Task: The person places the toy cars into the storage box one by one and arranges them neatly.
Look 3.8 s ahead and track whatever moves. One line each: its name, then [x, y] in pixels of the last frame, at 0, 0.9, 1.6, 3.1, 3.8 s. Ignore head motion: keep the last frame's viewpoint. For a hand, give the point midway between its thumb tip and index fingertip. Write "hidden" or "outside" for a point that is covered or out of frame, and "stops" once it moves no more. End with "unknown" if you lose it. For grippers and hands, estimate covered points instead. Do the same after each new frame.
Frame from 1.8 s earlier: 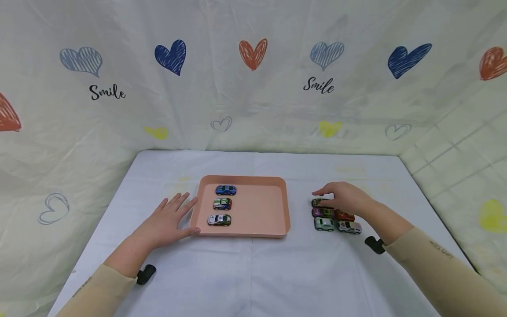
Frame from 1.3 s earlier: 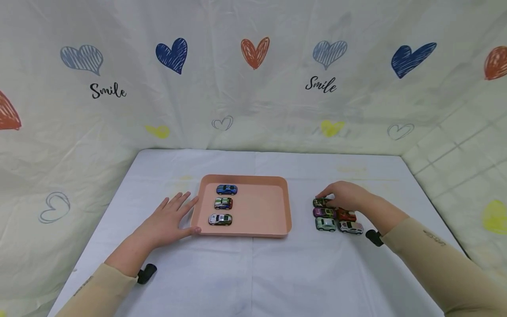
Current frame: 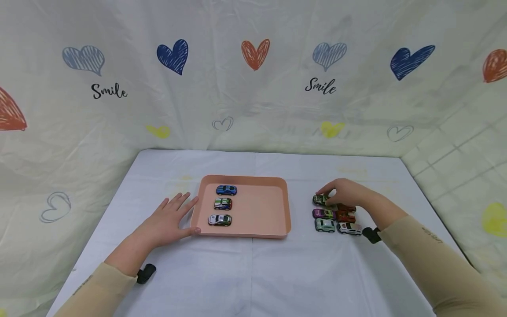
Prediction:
green camouflage toy car: [322, 200] [319, 191] [309, 189] [265, 206] [251, 220]
right hand: [328, 200] [323, 192] [314, 190] [268, 207] [254, 221]

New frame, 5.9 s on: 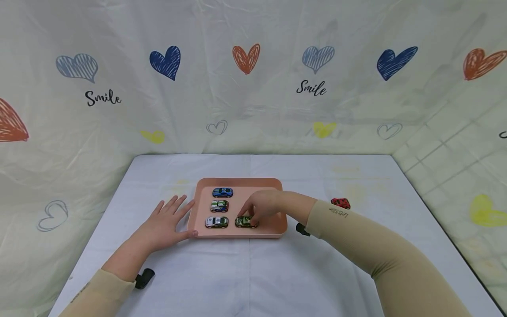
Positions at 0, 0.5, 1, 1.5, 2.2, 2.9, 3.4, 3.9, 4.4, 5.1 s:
purple toy car: [315, 212] [315, 212] [315, 212] [315, 212] [315, 212] [315, 212] [318, 211] [318, 210] [316, 209] [310, 201]
right hand: [252, 222] [251, 221] [253, 215] [266, 209] [303, 207] [324, 208] [326, 212] [324, 211] [322, 209] [316, 201]

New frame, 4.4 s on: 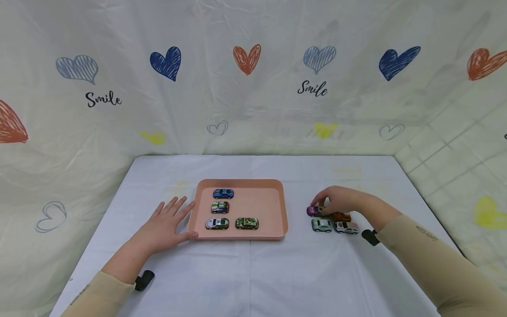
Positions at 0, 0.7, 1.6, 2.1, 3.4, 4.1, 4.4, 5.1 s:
purple toy car: [317, 210] [311, 203] [283, 192] [258, 195] [246, 207] stops
right hand: [323, 211] [317, 203] [289, 192] [264, 195] [251, 207] [248, 205] [250, 203] [260, 200]

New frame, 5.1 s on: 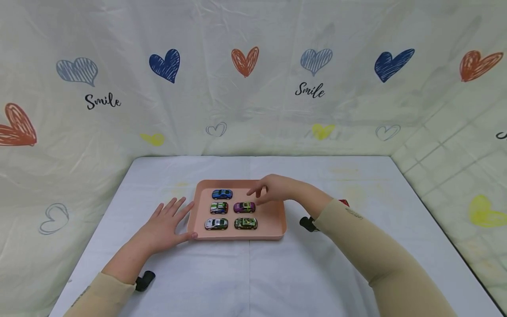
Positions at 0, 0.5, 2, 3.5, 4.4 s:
mint green toy car: [319, 225] [319, 225] [320, 224] [312, 213] [287, 196]
right hand: [258, 200] [275, 203] [322, 226] [315, 212] [289, 197]

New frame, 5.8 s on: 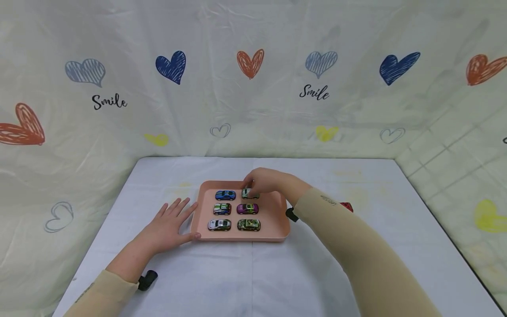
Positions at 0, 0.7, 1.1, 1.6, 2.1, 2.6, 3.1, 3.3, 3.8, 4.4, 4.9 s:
right hand: [251, 193] [248, 197] [250, 195] [253, 197] [252, 195] [252, 193] [254, 189] [256, 188] [271, 191] [299, 200] [327, 204]

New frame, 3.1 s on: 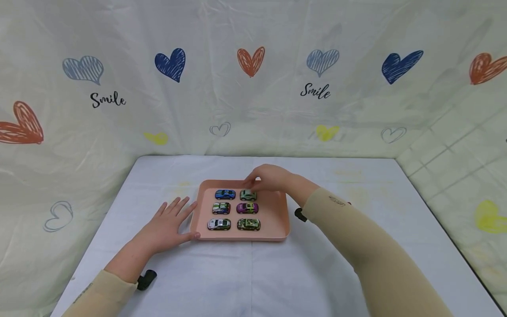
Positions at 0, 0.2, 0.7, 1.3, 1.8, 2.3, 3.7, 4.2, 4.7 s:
red toy car: [346, 207] [346, 207] [346, 207] [346, 207] [346, 207] [346, 207] [343, 202] [338, 196] [323, 190]
right hand: [254, 189] [256, 187] [271, 190] [299, 200] [328, 204] [349, 202] [347, 204] [342, 197] [328, 193]

